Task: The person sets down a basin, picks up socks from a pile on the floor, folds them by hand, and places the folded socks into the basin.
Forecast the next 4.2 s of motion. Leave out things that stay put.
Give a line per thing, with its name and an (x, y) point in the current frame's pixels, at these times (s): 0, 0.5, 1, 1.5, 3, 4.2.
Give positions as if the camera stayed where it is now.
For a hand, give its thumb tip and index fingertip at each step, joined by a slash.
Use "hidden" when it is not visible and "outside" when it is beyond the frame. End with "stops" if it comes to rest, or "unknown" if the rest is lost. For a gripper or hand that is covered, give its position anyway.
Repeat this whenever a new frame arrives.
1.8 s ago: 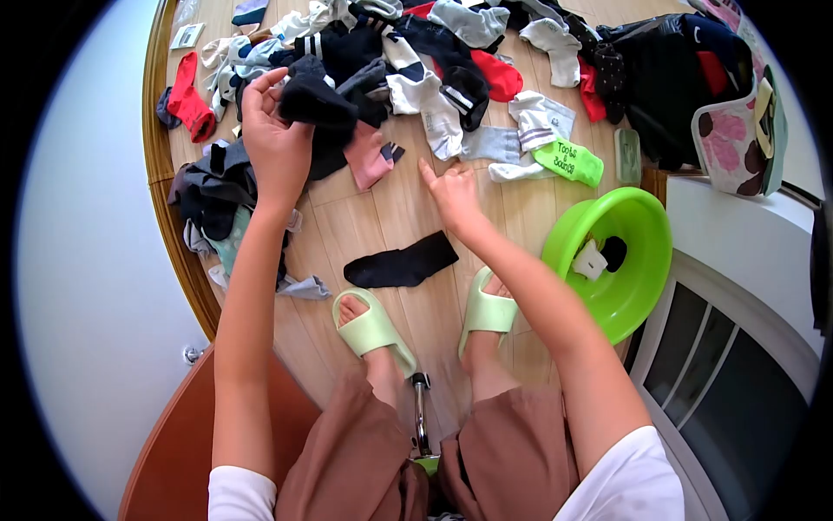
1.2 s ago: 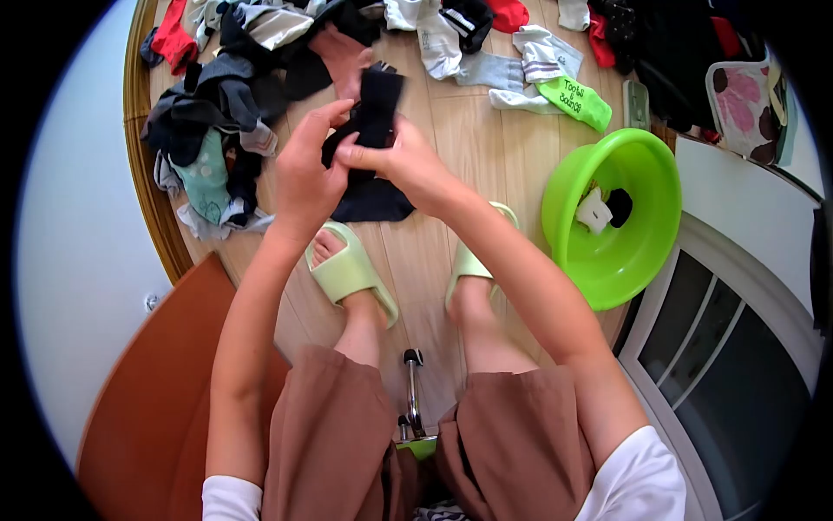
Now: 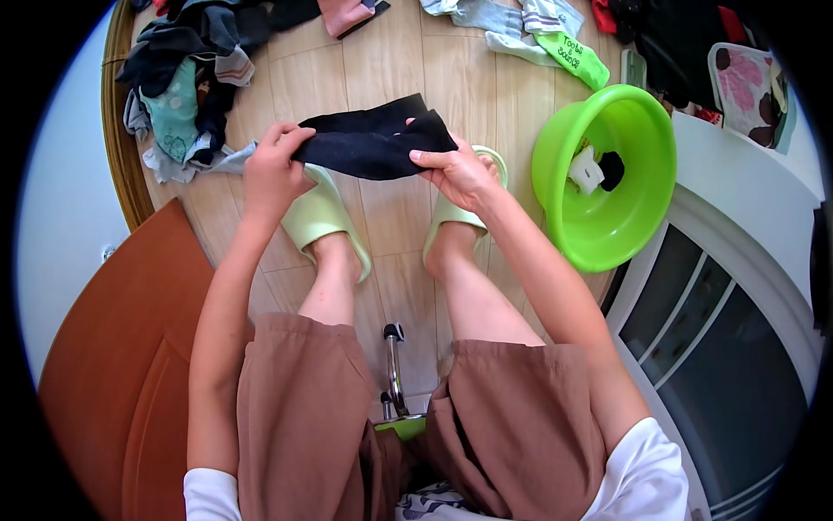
plain black sock: (377, 152) (362, 133) (365, 131) (320, 144) (375, 151) (345, 119)
plain black sock: (367, 120) (367, 120) (365, 128) (325, 148) (380, 156) (345, 121)
left hand: (293, 158)/(310, 137) (308, 141)/(303, 127) (306, 144)/(297, 135) (319, 117)/(302, 96) (350, 135)/(371, 130) (345, 152)/(340, 127)
right hand: (412, 152)/(410, 126) (410, 119)/(407, 111) (413, 118)/(415, 108) (354, 171)/(333, 120) (397, 122)/(368, 117) (353, 151)/(355, 108)

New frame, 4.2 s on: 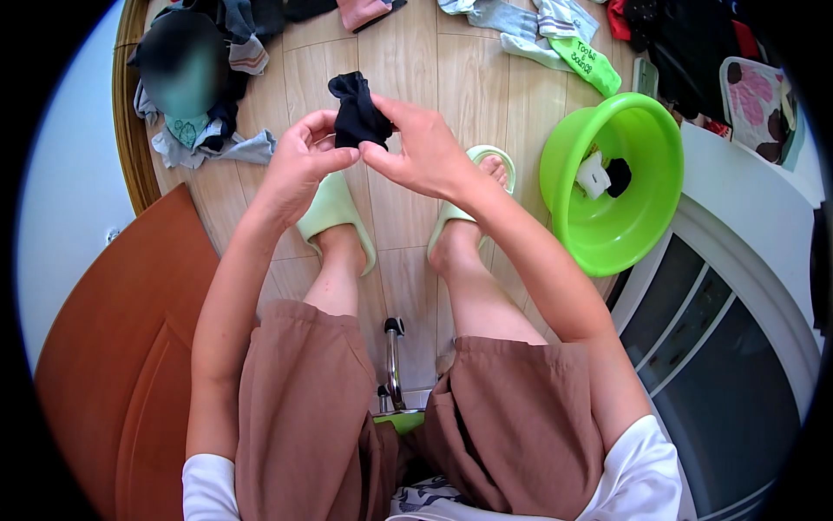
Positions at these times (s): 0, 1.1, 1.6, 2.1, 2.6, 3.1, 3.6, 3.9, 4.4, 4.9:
plain black sock: (359, 112) (353, 138) (369, 142) (384, 126) (357, 124) (362, 107) (366, 108) (358, 111) (349, 119) (346, 122)
plain black sock: (359, 115) (353, 141) (369, 145) (384, 129) (357, 127) (362, 109) (366, 111) (359, 113) (350, 121) (347, 124)
left hand: (358, 145)/(353, 120) (340, 119)/(349, 116) (343, 116)/(343, 117) (365, 139)/(368, 134) (342, 126)/(353, 117) (353, 130)/(352, 113) (359, 123)/(360, 118) (342, 120)/(335, 113) (334, 115)/(313, 126) (337, 124)/(308, 134)
right hand: (366, 145)/(369, 102) (370, 123)/(372, 113) (381, 129)/(370, 125) (399, 111)/(385, 104) (386, 145)/(365, 96) (374, 127)/(374, 93) (371, 134)/(378, 100) (369, 130)/(374, 95) (383, 118)/(385, 97) (381, 119)/(373, 103)

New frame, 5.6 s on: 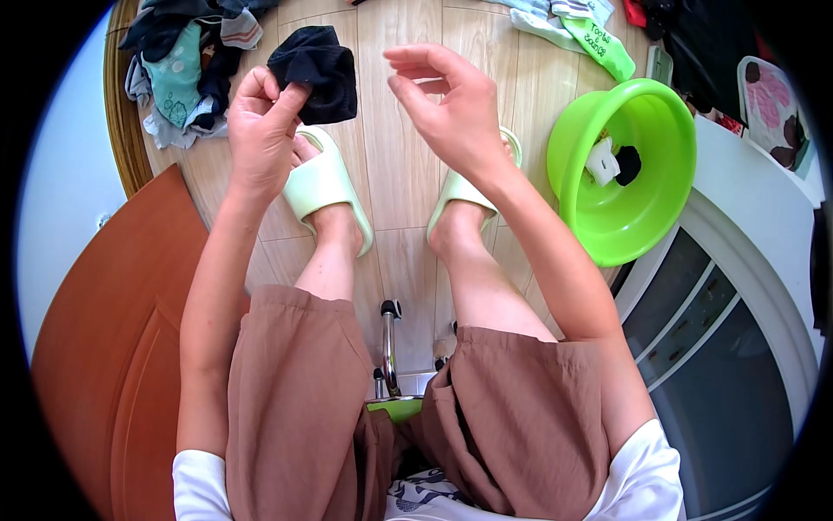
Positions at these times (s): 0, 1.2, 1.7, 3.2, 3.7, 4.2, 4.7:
plain black sock: (316, 74) (320, 65) (331, 84) (369, 71) (364, 87) (334, 98) (339, 114)
plain black sock: (319, 77) (322, 68) (334, 87) (369, 73) (361, 91) (334, 101) (339, 114)
left hand: (303, 80)/(271, 98) (319, 80)/(282, 102) (318, 82)/(283, 106) (348, 89)/(339, 75) (316, 78)/(322, 74) (290, 46)/(293, 45) (332, 80)/(353, 80)
right hand: (392, 77)/(389, 58) (350, 107)/(353, 97) (369, 85)/(372, 78) (376, 92)/(384, 74) (394, 68)/(378, 62) (364, 64)/(333, 76) (360, 76)/(371, 86)

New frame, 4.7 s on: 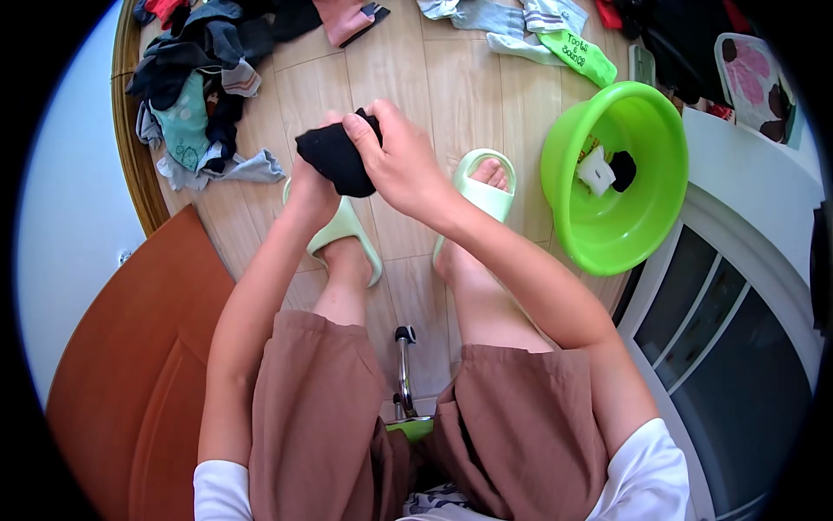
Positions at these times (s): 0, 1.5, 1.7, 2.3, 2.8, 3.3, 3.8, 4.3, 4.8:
plain black sock: (338, 154) (306, 133) (330, 128) (503, 98) (619, 171) stops
plain black sock: (338, 154) (306, 133) (330, 128) (503, 98) (619, 171) stops
black sock with white stripes: hidden outside outside outside outside outside (348, 14) (345, 14) (336, 0)
left hand: (327, 125)/(346, 124) (322, 106)/(327, 106) (349, 100)/(372, 105) (459, 79)/(466, 97) (407, 31)/(408, 36) (386, 0)/(393, 3) outside outside outside
right hand: (347, 124)/(360, 130) (366, 130)/(380, 117) (353, 142)/(373, 99) (556, 102)/(548, 91) (535, 37)/(540, 15) outside outside outside outside

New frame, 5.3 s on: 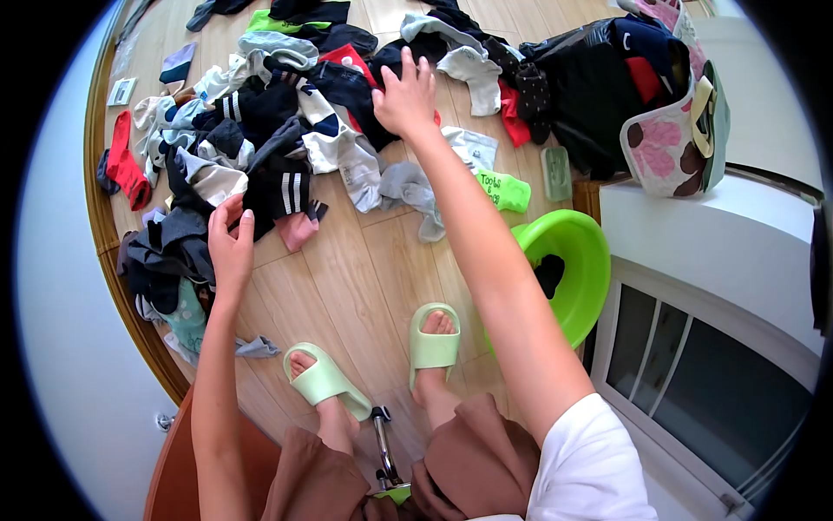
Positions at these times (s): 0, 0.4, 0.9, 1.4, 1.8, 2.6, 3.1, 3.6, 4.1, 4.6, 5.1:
black sock with red logo: (397, 60) (357, 86) (302, 170) (301, 180) (306, 218) (330, 254) (330, 250) (308, 261) (300, 305) (320, 356) (294, 371)
left hand: (247, 212)/(240, 195) (258, 197)/(277, 188) (265, 200)/(286, 199) (271, 207)/(283, 198) (253, 228)/(256, 230) (282, 268)/(282, 271) (279, 274)/(279, 276) (251, 282)/(255, 285) (240, 309)/(246, 308) (313, 370)/(307, 357) (277, 382)/(275, 380)
right hand: (376, 92)/(385, 68) (321, 158)/(328, 121) (303, 258)/(294, 235) (325, 155)/(313, 129) (332, 194)/(324, 178) (379, 245)/(384, 198) (385, 205)/(396, 180) (389, 199)/(378, 213) (347, 289)/(349, 275) (324, 350)/(319, 348) (307, 371)/(300, 371)

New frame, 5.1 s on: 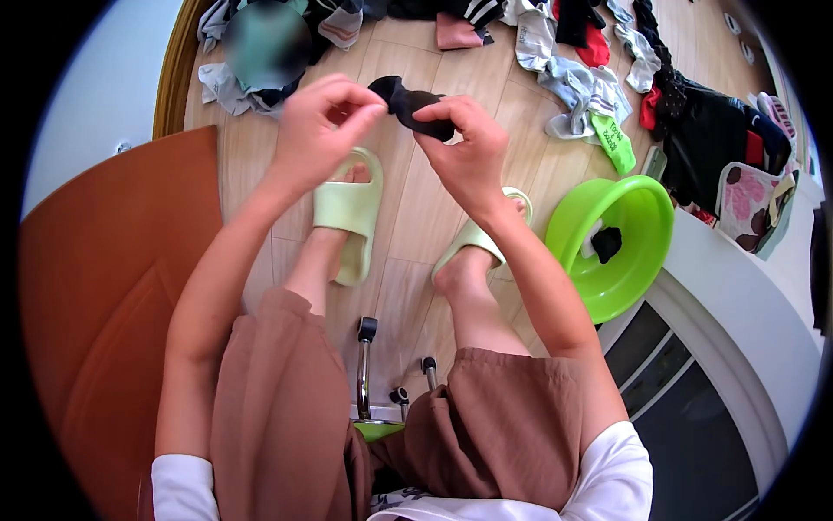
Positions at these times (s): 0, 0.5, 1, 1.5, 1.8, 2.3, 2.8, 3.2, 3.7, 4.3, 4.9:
black sock with red logo: (416, 109) (371, 130) (366, 121) (430, 92) (444, 86) (441, 62) stops
pink sock with gray cuff: (461, 33) (461, 33) (461, 33) (461, 33) (461, 33) (463, 31) (476, 1) outside outside (445, 6) (445, 6)
mint green sock: (264, 52) (264, 52) (264, 52) (264, 52) (264, 52) (264, 52) (264, 52) (267, 43) (218, 35) (189, 26) (201, 52)
bunch of dark gray socks: (341, 10) (341, 10) (341, 10) (341, 10) (341, 10) (341, 10) (341, 10) (341, 10) outside outside outside
left hand: (377, 110)/(374, 107) (297, 144)/(296, 127) (358, 124)/(344, 119) (383, 131)/(383, 118) (382, 84)/(376, 82) (381, 53)/(379, 40) (311, 15)/(315, 5) (262, 23)/(250, 0) (194, 22)/(179, 25) (228, 23)/(226, 14) (301, 55)/(299, 23)
right hand: (420, 128)/(424, 114) (391, 151)/(384, 143) (390, 137)/(377, 116) (488, 57)/(488, 52) (527, 71)/(522, 73) (482, 49)/(494, 27) outside outside outside outside (336, 30)/(324, 3)

